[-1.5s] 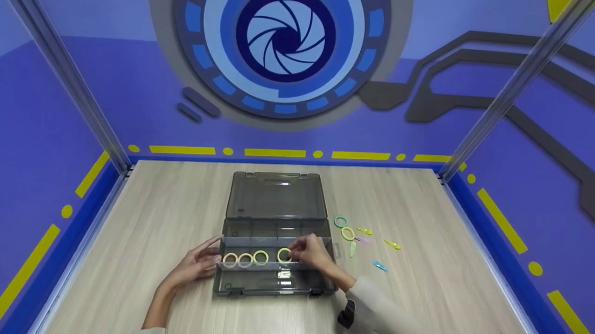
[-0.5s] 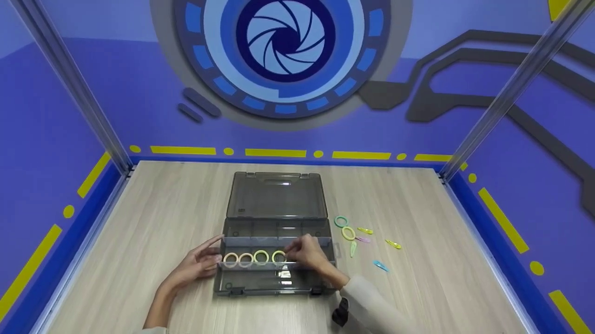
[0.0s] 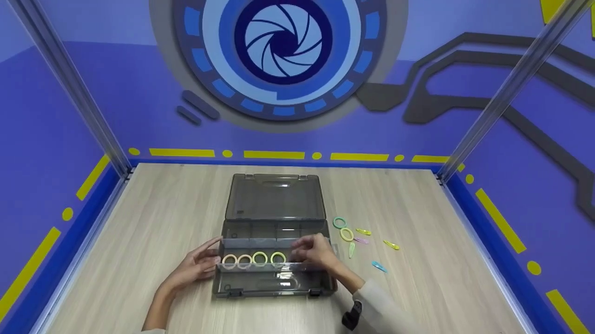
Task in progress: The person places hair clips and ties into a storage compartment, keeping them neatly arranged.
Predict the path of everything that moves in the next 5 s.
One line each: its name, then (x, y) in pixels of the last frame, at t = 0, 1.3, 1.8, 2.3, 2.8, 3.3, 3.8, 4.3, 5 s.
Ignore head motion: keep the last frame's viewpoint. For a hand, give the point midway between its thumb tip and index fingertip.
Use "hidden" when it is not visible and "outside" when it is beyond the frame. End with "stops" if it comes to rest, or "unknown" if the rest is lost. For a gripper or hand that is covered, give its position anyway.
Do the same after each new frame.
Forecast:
yellow hair tie: (347, 235) (347, 235) (347, 234) (347, 234) (347, 235) (350, 233) (341, 233) (321, 235) (302, 248)
right hand: (297, 253) (350, 234) (352, 232) (353, 232) (354, 237) (356, 235) (347, 233) (327, 238) (308, 248)

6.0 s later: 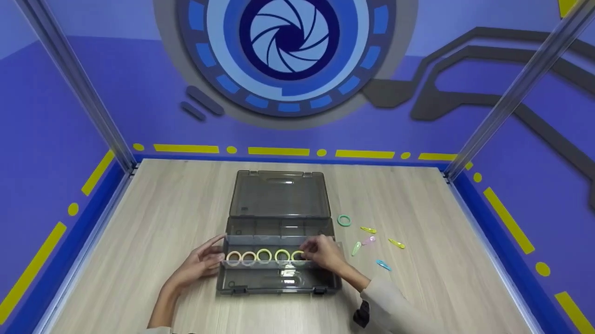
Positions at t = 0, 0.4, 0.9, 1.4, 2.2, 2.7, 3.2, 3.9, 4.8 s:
right hand: (306, 256) (307, 256) (311, 248) (339, 224) (355, 217) (351, 221) (352, 226) (358, 224) (348, 228)

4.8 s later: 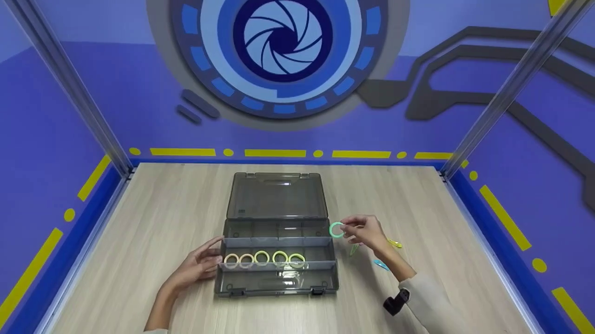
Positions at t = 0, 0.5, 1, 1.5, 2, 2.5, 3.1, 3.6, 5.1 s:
teal green hair tie: (337, 229) (322, 244) (314, 252) (313, 257) stops
blue hair clip: (380, 264) (380, 264) (380, 264) (380, 264) (380, 264) (380, 264) (379, 263) (373, 261) (289, 227)
right hand: (345, 228) (330, 243) (322, 250) (319, 254) (333, 250) (377, 254) (381, 266) (375, 264) (291, 229)

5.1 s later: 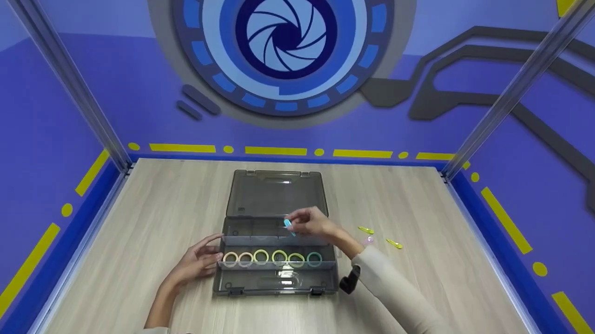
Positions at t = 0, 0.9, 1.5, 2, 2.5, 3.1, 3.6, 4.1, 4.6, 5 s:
blue hair clip: (289, 226) (257, 224) (245, 232) (245, 235) stops
right hand: (291, 228) (261, 225) (252, 234) (253, 235) (254, 236) (266, 228) (304, 217) (350, 220) (361, 242) (360, 253)

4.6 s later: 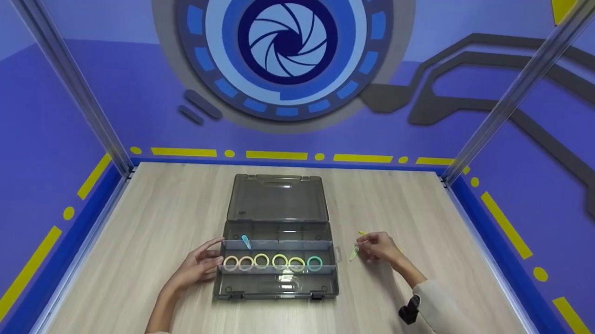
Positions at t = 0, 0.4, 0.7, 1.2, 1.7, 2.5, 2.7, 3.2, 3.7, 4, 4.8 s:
light green hair clip: (354, 252) (354, 253) (354, 255) (354, 256) (352, 252) (353, 251) (354, 251) (345, 229) (319, 220) (306, 220) (275, 221)
right hand: (361, 247) (360, 257) (360, 255) (356, 256) (355, 256) (357, 255) (358, 253) (349, 233) (324, 223) (310, 223) (279, 225)

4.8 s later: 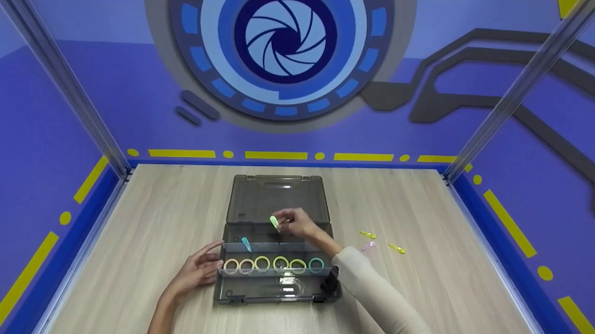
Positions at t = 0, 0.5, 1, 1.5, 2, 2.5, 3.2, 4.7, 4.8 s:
light green hair clip: (275, 223) (263, 235) (261, 240) stops
right hand: (279, 227) (269, 238) (269, 241) (267, 241) (267, 239) (283, 228) (338, 220) (401, 251) (399, 250)

